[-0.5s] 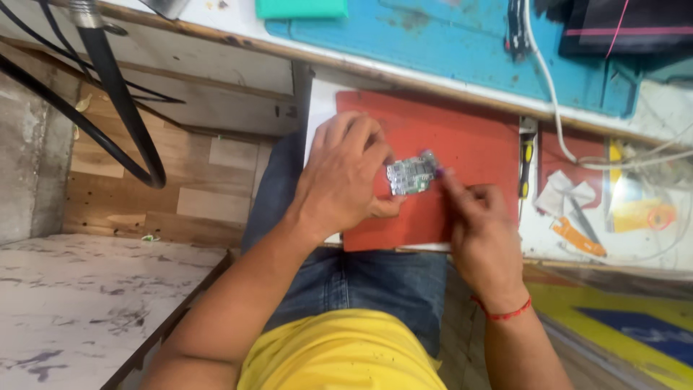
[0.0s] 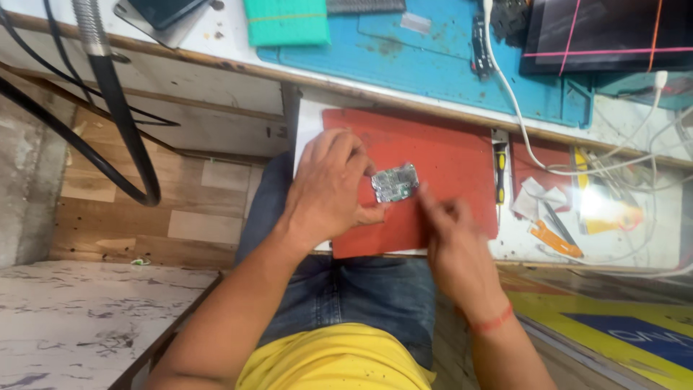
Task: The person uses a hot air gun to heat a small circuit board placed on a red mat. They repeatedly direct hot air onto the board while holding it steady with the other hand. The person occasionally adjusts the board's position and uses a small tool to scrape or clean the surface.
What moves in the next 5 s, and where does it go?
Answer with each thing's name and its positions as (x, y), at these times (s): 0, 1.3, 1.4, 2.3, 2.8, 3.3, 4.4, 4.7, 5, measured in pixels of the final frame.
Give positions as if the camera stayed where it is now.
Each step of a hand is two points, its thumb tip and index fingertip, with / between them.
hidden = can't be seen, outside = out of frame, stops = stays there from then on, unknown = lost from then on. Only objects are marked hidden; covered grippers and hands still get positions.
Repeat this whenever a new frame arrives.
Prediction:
purple toothbrush: (420, 190) (413, 197) (396, 201) (395, 198) (399, 190) (421, 178) (415, 191) (417, 198) (422, 191)
right hand: (437, 234)/(421, 192) (434, 230)/(413, 193) (424, 240)/(398, 204) (423, 232)/(395, 197) (422, 225)/(399, 191) (443, 223)/(424, 182) (436, 227)/(416, 189) (441, 224)/(418, 188) (446, 224)/(425, 187)

